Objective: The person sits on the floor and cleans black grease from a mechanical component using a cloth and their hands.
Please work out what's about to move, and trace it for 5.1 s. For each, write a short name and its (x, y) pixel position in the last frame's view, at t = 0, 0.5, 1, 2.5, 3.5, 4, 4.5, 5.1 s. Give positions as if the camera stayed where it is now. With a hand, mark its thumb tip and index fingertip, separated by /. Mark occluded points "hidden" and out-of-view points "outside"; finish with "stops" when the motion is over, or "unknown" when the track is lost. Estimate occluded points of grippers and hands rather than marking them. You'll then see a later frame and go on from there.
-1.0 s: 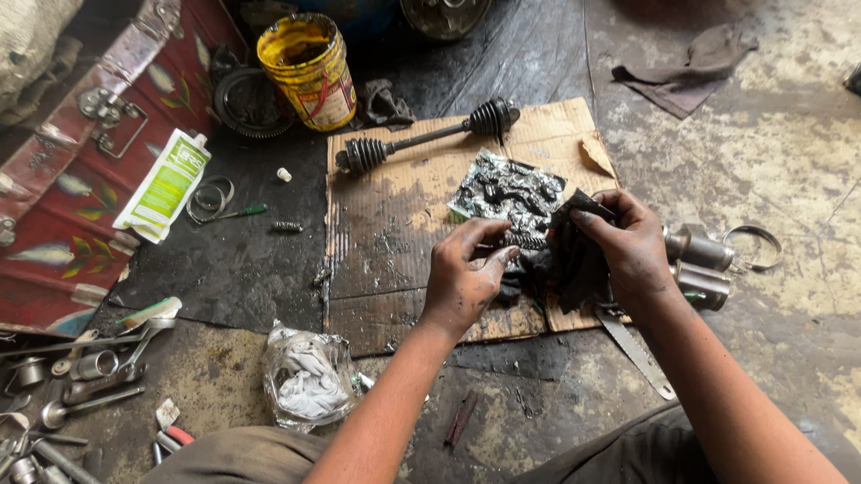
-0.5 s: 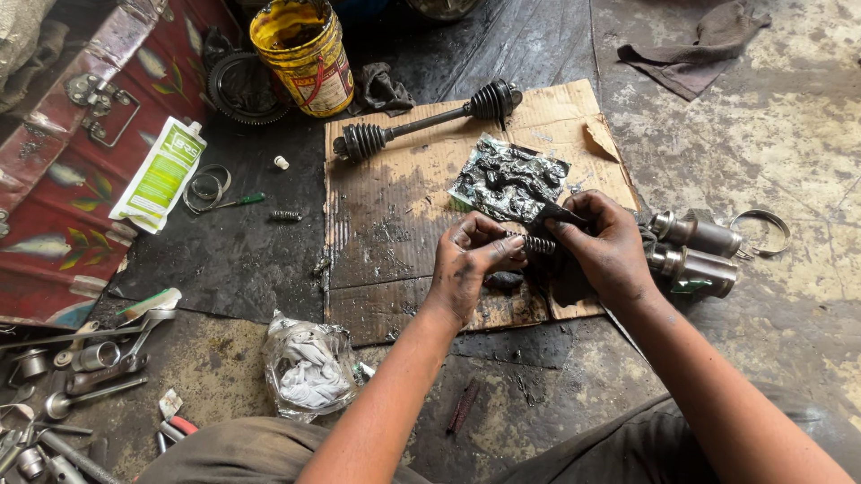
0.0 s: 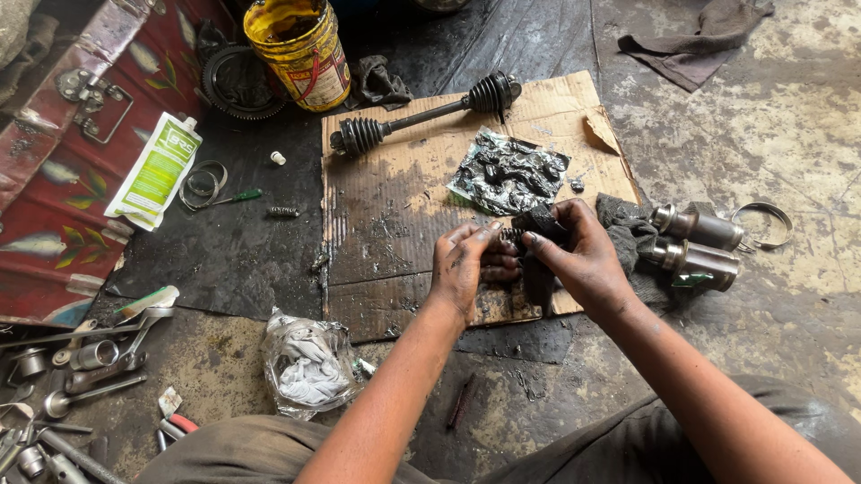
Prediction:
small metal coil spring: (511, 235) (505, 226) (513, 233) (528, 249) hidden hidden (518, 238) (514, 246)
black greasy cloth: (541, 255) (563, 250) (551, 261) (562, 267) (557, 271) (633, 232) (571, 239) (536, 270)
left hand: (496, 227)/(499, 240) (497, 229)/(491, 247) (503, 234)/(495, 247) (524, 263)/(519, 242) (522, 274)/(519, 275) (519, 290)/(539, 293) (507, 253)/(506, 233) (509, 256)/(513, 240)
right hand: (530, 237)/(548, 224) (577, 218)/(583, 211) (563, 231)/(564, 225) (564, 229)/(579, 219) (562, 219)/(556, 237) (707, 139)/(691, 143) (579, 212)/(567, 203) (528, 264)/(522, 245)

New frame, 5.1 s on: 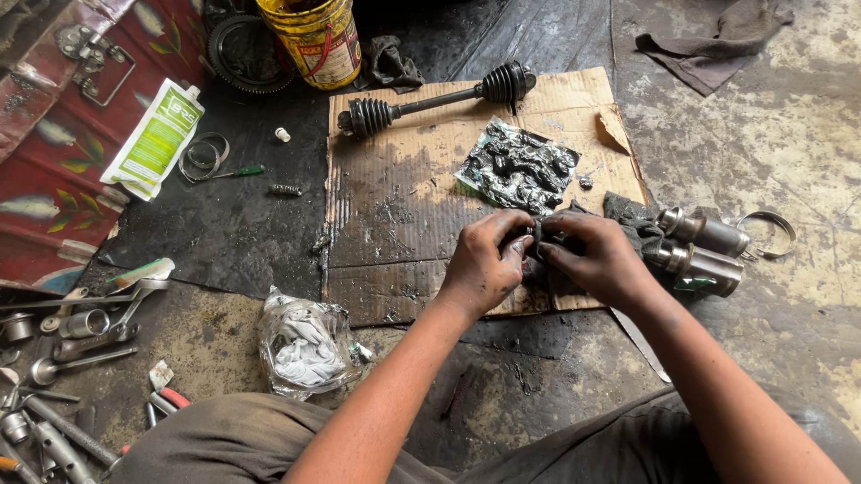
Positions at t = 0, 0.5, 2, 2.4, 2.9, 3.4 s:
small metal coil spring: (530, 233) (537, 234) hidden (525, 226) (515, 212) (522, 210)
black greasy cloth: (549, 258) (549, 262) (541, 265) (544, 279) (529, 259) (534, 264)
left hand: (524, 242)/(530, 227) (533, 244)/(536, 231) (517, 263)/(538, 229) (515, 249)/(533, 220) (509, 216)/(512, 209) (514, 217)/(514, 217)
right hand: (542, 252)/(536, 232) (558, 251)/(543, 239) (533, 246)/(528, 231) (538, 244)/(530, 229) (544, 246)/(531, 224) (557, 228)/(541, 223)

